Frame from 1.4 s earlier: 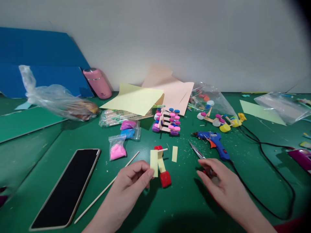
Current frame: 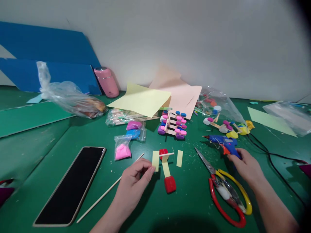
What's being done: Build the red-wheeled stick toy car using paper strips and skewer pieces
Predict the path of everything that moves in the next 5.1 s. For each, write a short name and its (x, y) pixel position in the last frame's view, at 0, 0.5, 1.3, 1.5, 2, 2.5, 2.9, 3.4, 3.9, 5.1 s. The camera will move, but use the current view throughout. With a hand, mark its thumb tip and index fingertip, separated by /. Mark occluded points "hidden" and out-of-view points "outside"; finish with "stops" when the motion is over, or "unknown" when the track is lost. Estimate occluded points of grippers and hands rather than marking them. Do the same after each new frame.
blue hot glue gun: (227, 144) (221, 146) (201, 151) (203, 149) (207, 154) (187, 191) (180, 193) (176, 190) (177, 193) (178, 199)
pale yellow paper strip: (155, 161) (153, 161) (169, 174) (166, 173) (156, 170) (147, 184) (147, 186) stops
left hand: (154, 168)/(154, 175) (151, 169)/(153, 173) (160, 179)/(165, 180) (159, 178)/(162, 183) (154, 175)/(153, 189) (142, 189)/(138, 196) (140, 210)/(147, 201) (137, 210)/(147, 202) (138, 209)/(146, 202) (134, 207)/(143, 194)
right hand: (229, 152)/(231, 151) (224, 159)/(222, 163) (202, 167)/(210, 177) (204, 165)/(211, 174) (207, 169)/(208, 176) (192, 211)/(186, 190) (185, 219)/(181, 192) (178, 215)/(175, 189) (179, 216)/(175, 194) (183, 218)/(175, 199)

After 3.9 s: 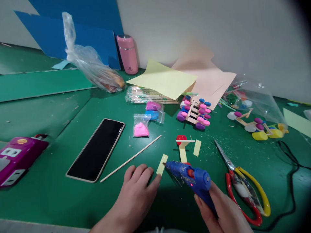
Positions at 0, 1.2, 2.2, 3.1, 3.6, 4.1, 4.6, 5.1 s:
blue hot glue gun: (195, 178) (194, 183) (197, 185) (199, 178) (196, 173) (192, 174) (188, 164) (187, 163)
left hand: (154, 182)/(161, 178) (151, 180)/(159, 171) (151, 172)/(160, 169) (152, 173)/(160, 169) (151, 175)/(160, 169) stops
right hand: (199, 199)/(195, 178) (201, 201)/(193, 182) (204, 204)/(195, 183) (206, 196)/(197, 175) (201, 195)/(194, 172) (197, 199)/(195, 173) (195, 180)/(187, 162) (194, 180)/(187, 162)

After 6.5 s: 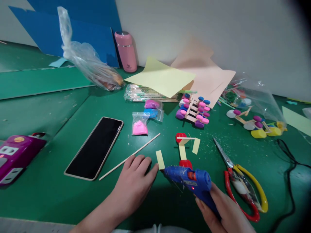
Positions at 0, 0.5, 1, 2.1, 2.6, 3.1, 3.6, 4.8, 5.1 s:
blue hot glue gun: (195, 181) (195, 181) (196, 182) (248, 148) (239, 144) stops
pale yellow paper strip: (160, 161) (160, 160) (160, 160) (160, 160) (160, 160) (160, 160) (160, 161) (159, 165) (185, 130)
left hand: (151, 174)/(159, 166) (151, 174)/(159, 167) (151, 173)/(159, 166) (150, 173)/(159, 166) (150, 173)/(159, 167) (151, 173)/(159, 166) (149, 174)/(158, 166) (145, 179)/(154, 172) (148, 160)/(155, 155)
right hand: (201, 199)/(193, 179) (202, 200)/(194, 179) (202, 200)/(195, 180) (247, 166)/(240, 159) (247, 152)/(249, 147) (167, 155)/(158, 145) (165, 154)/(154, 143) (167, 158)/(155, 141) (195, 125)/(194, 106)

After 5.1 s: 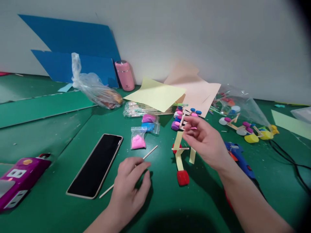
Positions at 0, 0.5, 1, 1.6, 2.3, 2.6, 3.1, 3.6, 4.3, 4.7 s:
pale yellow paper strip: (178, 142) (175, 139) (174, 139) (174, 140) (175, 140) (175, 140) (178, 143) (177, 150) (175, 154) (175, 151)
left hand: (146, 173)/(153, 168) (168, 141)/(173, 142) (171, 139)/(175, 145) (173, 140)/(177, 149) (176, 146)/(177, 150) (178, 147)/(177, 151) (179, 147)/(178, 152) (178, 148)/(179, 152) (180, 151)/(179, 154) (177, 150)/(179, 154)
right hand: (185, 137)/(183, 121) (180, 134)/(176, 122) (179, 132)/(174, 122) (180, 134)/(174, 123) (181, 134)/(175, 123) (181, 133)/(175, 122) (186, 141)/(180, 125) (187, 153)/(180, 139) (183, 161)/(173, 148) (196, 151)/(193, 138)

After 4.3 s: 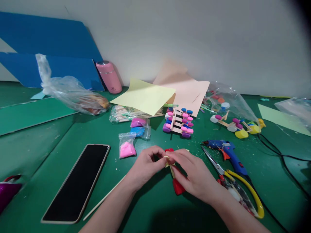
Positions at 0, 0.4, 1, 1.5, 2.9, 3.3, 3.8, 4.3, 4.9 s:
pale yellow paper strip: (167, 161) (167, 157) (167, 156) (165, 152) (166, 150) (165, 153) (165, 148) (165, 152) (166, 153)
red-wheeled stick toy car: (173, 171) (175, 171) (175, 170) (174, 168) (172, 169) (172, 168) (171, 168) (171, 167) (168, 167)
left hand: (171, 158)/(170, 161) (168, 157)/(170, 160) (166, 157)/(168, 160) (163, 157)/(166, 155) (168, 154)/(167, 159) (168, 154)/(169, 156) stops
right hand: (175, 168)/(162, 156) (187, 156)/(183, 143) (176, 159)/(169, 144) (174, 144)/(165, 136) (167, 146)/(156, 136) (168, 152)/(158, 139) (175, 148)/(168, 139) (173, 152)/(168, 152) (174, 157)/(167, 157)

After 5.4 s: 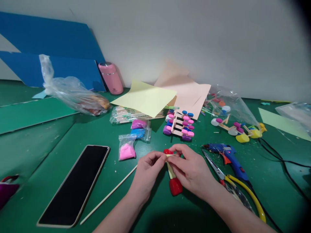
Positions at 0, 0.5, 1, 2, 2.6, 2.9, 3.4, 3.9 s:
left hand: (167, 156)/(168, 159) (168, 157)/(168, 159) (167, 157)/(168, 159) (168, 157)/(168, 156) (168, 157)/(166, 151) (167, 154)/(169, 151) (166, 155)/(169, 155) (166, 157)/(168, 155)
right hand: (174, 163)/(165, 162) (172, 163)/(165, 161) (178, 161)/(169, 155) (176, 155)/(170, 155) stops

